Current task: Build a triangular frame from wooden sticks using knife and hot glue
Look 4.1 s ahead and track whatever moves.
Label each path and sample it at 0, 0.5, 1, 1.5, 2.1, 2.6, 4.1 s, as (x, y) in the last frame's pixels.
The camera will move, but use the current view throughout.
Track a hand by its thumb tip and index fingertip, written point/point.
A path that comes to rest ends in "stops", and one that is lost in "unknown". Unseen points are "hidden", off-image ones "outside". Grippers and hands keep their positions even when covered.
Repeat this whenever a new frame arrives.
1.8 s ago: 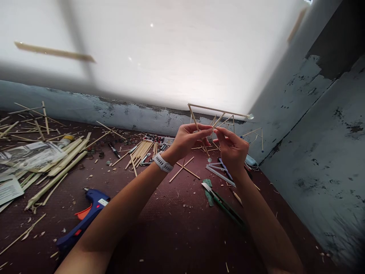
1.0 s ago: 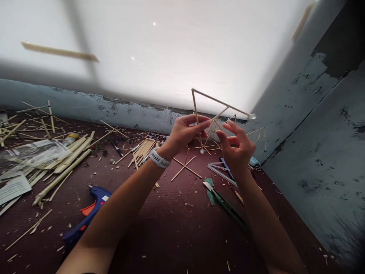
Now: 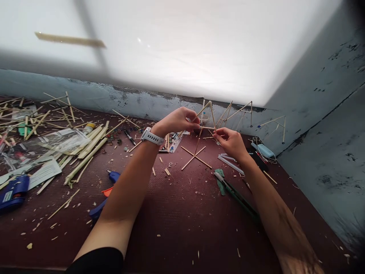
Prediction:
triangular wooden stick frame: (207, 119) (206, 120) (206, 120) (198, 108) (197, 106) (198, 106) (203, 115)
left hand: (201, 128)/(198, 128) (201, 129)/(198, 129) (201, 130)/(199, 129) (198, 117)/(193, 117) (197, 115)/(192, 114) (196, 114)/(192, 113) (198, 124)/(195, 121)
right hand: (213, 135)/(213, 135) (214, 135)/(213, 135) (213, 136)/(213, 135) (205, 137)/(205, 136) (200, 140)/(199, 139) (199, 142)/(200, 142) (211, 131)/(212, 131)

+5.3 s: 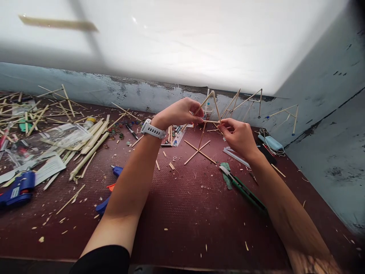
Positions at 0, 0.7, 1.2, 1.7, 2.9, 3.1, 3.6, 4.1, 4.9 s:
triangular wooden stick frame: (210, 113) (210, 113) (208, 112) (207, 112) (210, 115) (210, 115) (210, 115) (211, 116) (232, 100)
left hand: (204, 122)/(202, 121) (205, 123)/(202, 119) (206, 117)/(204, 110) (207, 114)/(204, 111) (217, 104)/(216, 101) (218, 104)/(215, 100) (218, 103)/(215, 101) (216, 106)/(213, 101) (220, 112)/(218, 118)
right hand: (219, 126)/(217, 125) (216, 127)/(217, 124) (216, 126)/(218, 121) (217, 124)/(219, 121) (217, 124)/(216, 122) (217, 124)/(216, 121) (218, 123)/(219, 118) (218, 123)/(217, 119) (226, 113)/(229, 114)

